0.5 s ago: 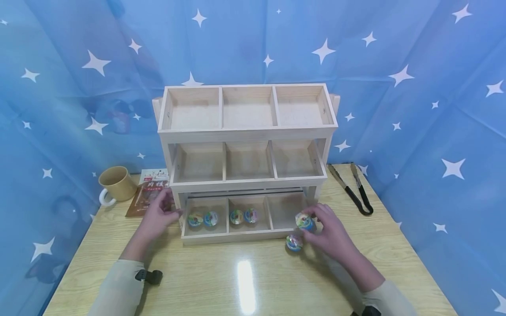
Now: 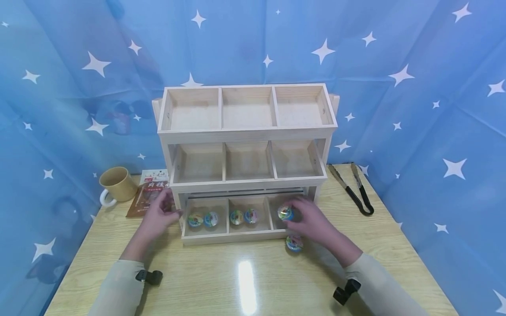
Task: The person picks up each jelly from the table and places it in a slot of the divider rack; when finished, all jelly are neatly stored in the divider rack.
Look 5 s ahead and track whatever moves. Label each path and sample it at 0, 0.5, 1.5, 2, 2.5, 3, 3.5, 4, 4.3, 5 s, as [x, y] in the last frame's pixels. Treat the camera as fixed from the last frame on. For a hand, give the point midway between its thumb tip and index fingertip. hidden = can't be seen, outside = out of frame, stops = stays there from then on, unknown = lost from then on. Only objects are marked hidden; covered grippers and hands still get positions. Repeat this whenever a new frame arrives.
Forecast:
blue jelly cup with pink lid: [294, 243] [294, 243] [294, 243] [294, 243] [294, 243] [294, 243] [295, 244] [294, 245] [298, 235] [293, 213]
right hand: [290, 215] [284, 216] [283, 217] [287, 215] [299, 221] [310, 240] [303, 247] [299, 247] [304, 239] [299, 216]

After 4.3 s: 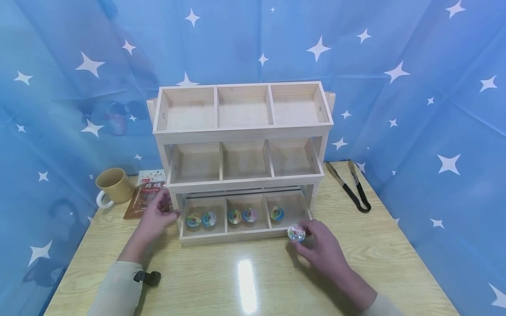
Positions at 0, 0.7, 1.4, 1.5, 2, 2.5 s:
blue jelly cup with pink lid: [296, 233] [290, 211] stops
right hand: [302, 237] [297, 214] stops

